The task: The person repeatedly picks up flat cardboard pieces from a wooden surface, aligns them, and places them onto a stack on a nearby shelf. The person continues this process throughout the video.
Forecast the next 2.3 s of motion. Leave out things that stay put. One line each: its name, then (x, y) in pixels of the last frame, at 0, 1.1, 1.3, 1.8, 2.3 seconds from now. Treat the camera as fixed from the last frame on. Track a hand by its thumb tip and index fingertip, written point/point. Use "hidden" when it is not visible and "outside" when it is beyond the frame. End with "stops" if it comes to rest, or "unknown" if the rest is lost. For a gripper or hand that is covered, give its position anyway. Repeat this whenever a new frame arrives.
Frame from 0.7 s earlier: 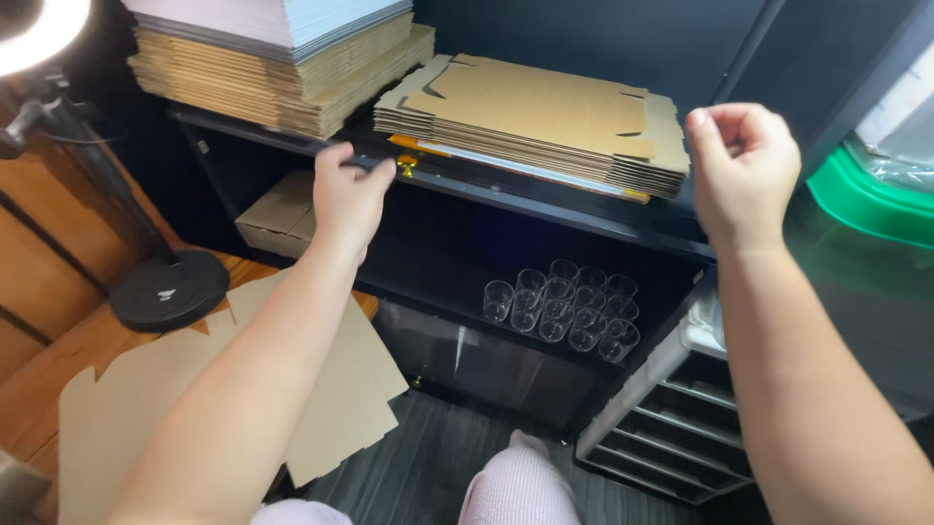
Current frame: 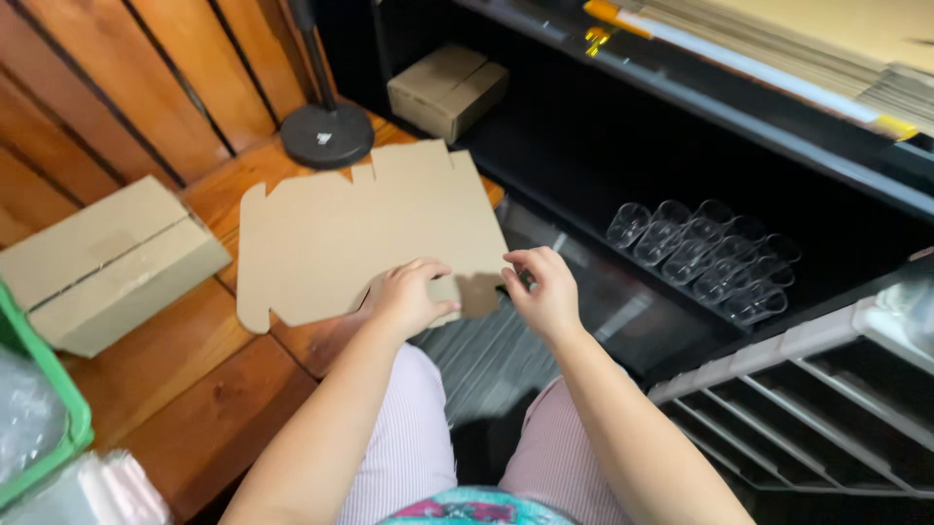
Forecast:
left hand: (455, 306)/(449, 271) (452, 326)/(447, 285) (451, 327)/(446, 285) (448, 321)/(448, 288) (439, 312)/(446, 296)
right hand: (504, 268)/(506, 257) (460, 323)/(456, 290) (460, 321)/(456, 292) (459, 315)/(459, 295) (455, 313)/(450, 291)

